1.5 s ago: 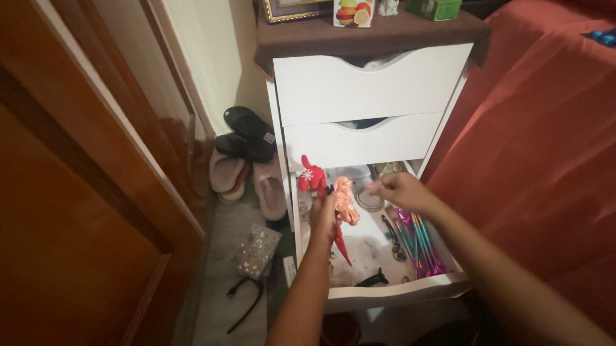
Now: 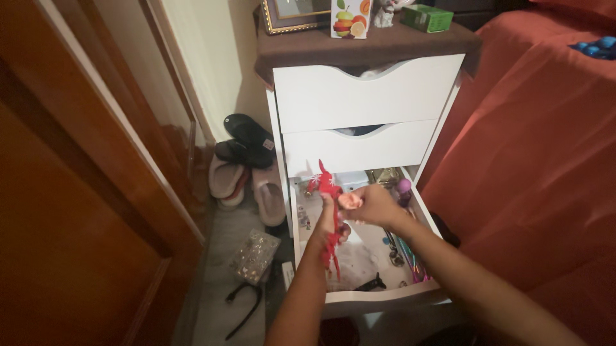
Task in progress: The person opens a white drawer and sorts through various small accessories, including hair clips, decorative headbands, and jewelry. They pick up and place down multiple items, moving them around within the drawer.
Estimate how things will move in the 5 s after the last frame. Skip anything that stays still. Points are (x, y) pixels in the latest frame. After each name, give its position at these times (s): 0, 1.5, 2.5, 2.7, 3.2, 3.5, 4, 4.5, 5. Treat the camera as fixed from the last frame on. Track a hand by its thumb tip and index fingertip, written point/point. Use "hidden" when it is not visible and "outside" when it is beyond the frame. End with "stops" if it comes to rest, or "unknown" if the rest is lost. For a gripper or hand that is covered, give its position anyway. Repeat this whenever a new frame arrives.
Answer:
red reindeer antler headband: (329, 207) (333, 200) (359, 201) (354, 189) (343, 186) (350, 206) (352, 206) (353, 206) (350, 211)
peach satin scrunchie: (349, 202) hidden hidden (362, 205) stops
left hand: (320, 192)/(343, 208) (342, 199)/(327, 190) (310, 223)/(311, 212) (312, 221)/(311, 209) (306, 225)/(307, 210) (305, 220)/(306, 210) (306, 216)/(305, 209) (304, 211)/(302, 205) (311, 219)/(309, 208)
right hand: (341, 215)/(352, 213) (360, 234)/(368, 227) (370, 202)/(363, 203) (365, 190)/(355, 196) (346, 202)/(370, 189) (323, 263)/(325, 247) (313, 266)/(313, 261) (323, 260)/(324, 250) (337, 202)/(346, 196)

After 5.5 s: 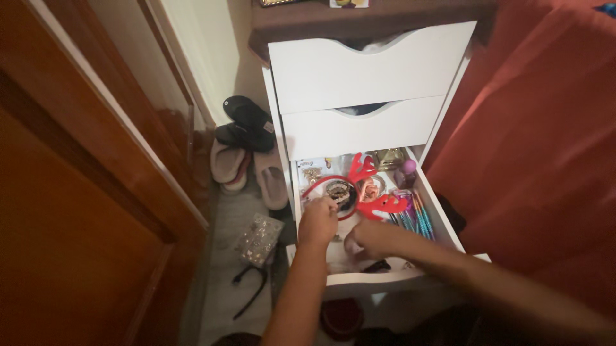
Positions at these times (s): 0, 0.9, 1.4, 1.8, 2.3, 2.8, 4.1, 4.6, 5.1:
small clear plastic bag: (353, 246) (360, 197) (360, 199) (379, 184) (389, 172) (391, 178) stops
round clear plastic container: hidden (341, 270) (341, 270) (341, 270) (341, 270) (341, 270) (348, 202) (315, 172) (311, 170)
left hand: (333, 209)/(334, 208) (360, 214)/(358, 204) (356, 211)/(355, 204) (355, 210)/(353, 202) (345, 205)/(348, 197) (338, 201)/(335, 208) (324, 191)/(331, 209) (304, 192)/(297, 199) (310, 189)/(301, 198)
right hand: (357, 263)/(350, 253) (369, 192)/(366, 194) (367, 195)/(362, 197) (387, 182)/(392, 182) (395, 168)/(391, 169) (371, 216)/(368, 213) (362, 216)/(363, 209) (332, 184)/(336, 181) (329, 182)/(331, 180)

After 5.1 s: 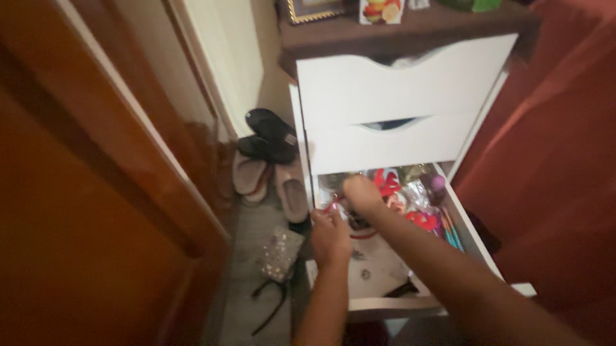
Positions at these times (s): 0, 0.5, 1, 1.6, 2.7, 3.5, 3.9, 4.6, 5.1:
black hair claw clip: (403, 288) (407, 292) (416, 249) (441, 218) stops
slim dark red cosmetic tube: hidden hidden (401, 286) (401, 286) (411, 265) (464, 249) (463, 252) (461, 256) (461, 256)
left hand: (334, 206)/(323, 213) (353, 229)/(343, 226) (379, 282)/(357, 266) (364, 245)/(362, 244) (368, 232)/(364, 229) (367, 231)/(364, 222) (371, 234)/(369, 223) (369, 234)/(370, 220) (353, 225)/(348, 215)
right hand: (350, 196)/(352, 194) (414, 294)/(409, 284) (428, 264)/(429, 259) (437, 227)/(447, 227) (415, 276)/(417, 271) (452, 235)/(457, 220) (422, 252)/(431, 251) outside outside

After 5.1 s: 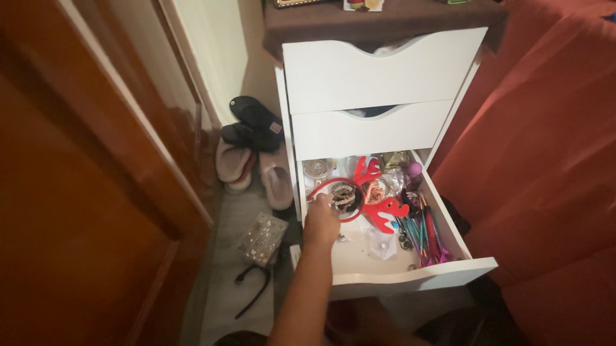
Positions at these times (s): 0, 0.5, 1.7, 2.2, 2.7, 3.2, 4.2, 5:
round maroon jewelry box: (345, 320) (358, 331) (363, 238) (348, 261) stops
clear compartment jewelry organizer: (263, 238) (263, 238) (263, 238) (263, 238) (263, 238) (265, 236) (268, 231) (281, 189)
left hand: (333, 210)/(328, 200) (329, 215)/(329, 205) (320, 202)/(323, 190) (341, 206)/(345, 188) (365, 211)/(349, 166) (277, 190)/(261, 183) (279, 251)/(246, 221) (296, 211)/(265, 179)
right hand: outside outside/(349, 324) (369, 247)/(354, 216) (362, 262)/(346, 236) (360, 214)/(366, 223) (412, 213)/(411, 209) (407, 252)/(403, 247) (400, 231)/(402, 229)

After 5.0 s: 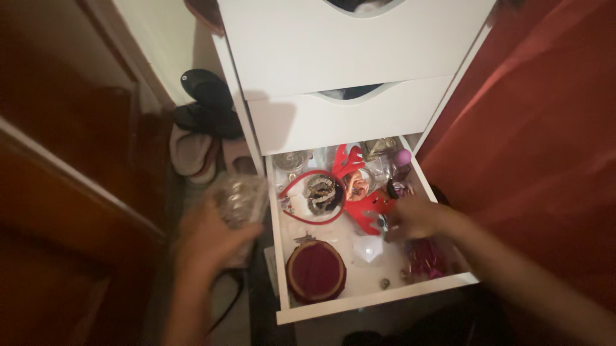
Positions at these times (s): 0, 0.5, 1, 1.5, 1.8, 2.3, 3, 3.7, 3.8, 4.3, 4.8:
clear compartment jewelry organizer: (238, 203) (359, 205) (386, 210) (398, 210) (410, 219) (449, 236) (408, 253) (387, 253) (386, 254) (385, 261) (391, 281)
left hand: (259, 231)/(218, 188) (371, 246)/(315, 181) (392, 240)/(357, 179) (401, 219)/(380, 178) (405, 223)/(376, 197) (406, 204)/(404, 182) (324, 158)/(336, 152) (317, 189)/(332, 183) (317, 189)/(332, 183) (305, 185)/(325, 185) (330, 189)/(338, 189)
right hand: (391, 240)/(394, 235) (380, 207)/(382, 229) (391, 205)/(383, 219) (423, 164)/(383, 198) (431, 164)/(383, 195) (464, 176)/(389, 199) (436, 210)/(378, 203) (398, 188)/(384, 190) (399, 192)/(383, 193) (386, 166)/(371, 172) (380, 201)/(362, 194)

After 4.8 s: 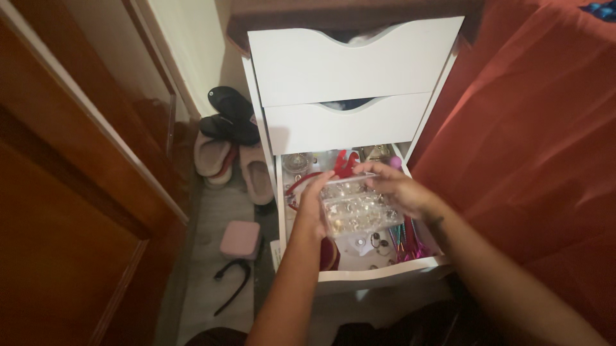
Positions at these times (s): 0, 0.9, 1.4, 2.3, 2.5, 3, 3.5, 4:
clear compartment jewelry organizer: (360, 205) (347, 182) (338, 169) (310, 189) stops
small clear bag with a pearl earring: (360, 243) (360, 243) (360, 243) (360, 243) (357, 236) (353, 196) (374, 171) (351, 159)
left hand: (329, 174)/(335, 176) (322, 179)/(323, 182) (276, 190)/(283, 188) (288, 184)/(281, 183) (293, 181)/(285, 180) (339, 179)/(333, 176) (320, 180)/(318, 176) (321, 182)/(315, 174)
right hand: (365, 179)/(353, 176) (365, 177)/(357, 184) (357, 167)/(352, 172) (342, 201)/(351, 204) (366, 246)/(357, 229) (361, 203)/(353, 203) (383, 174)/(381, 162) (344, 158)/(341, 157)

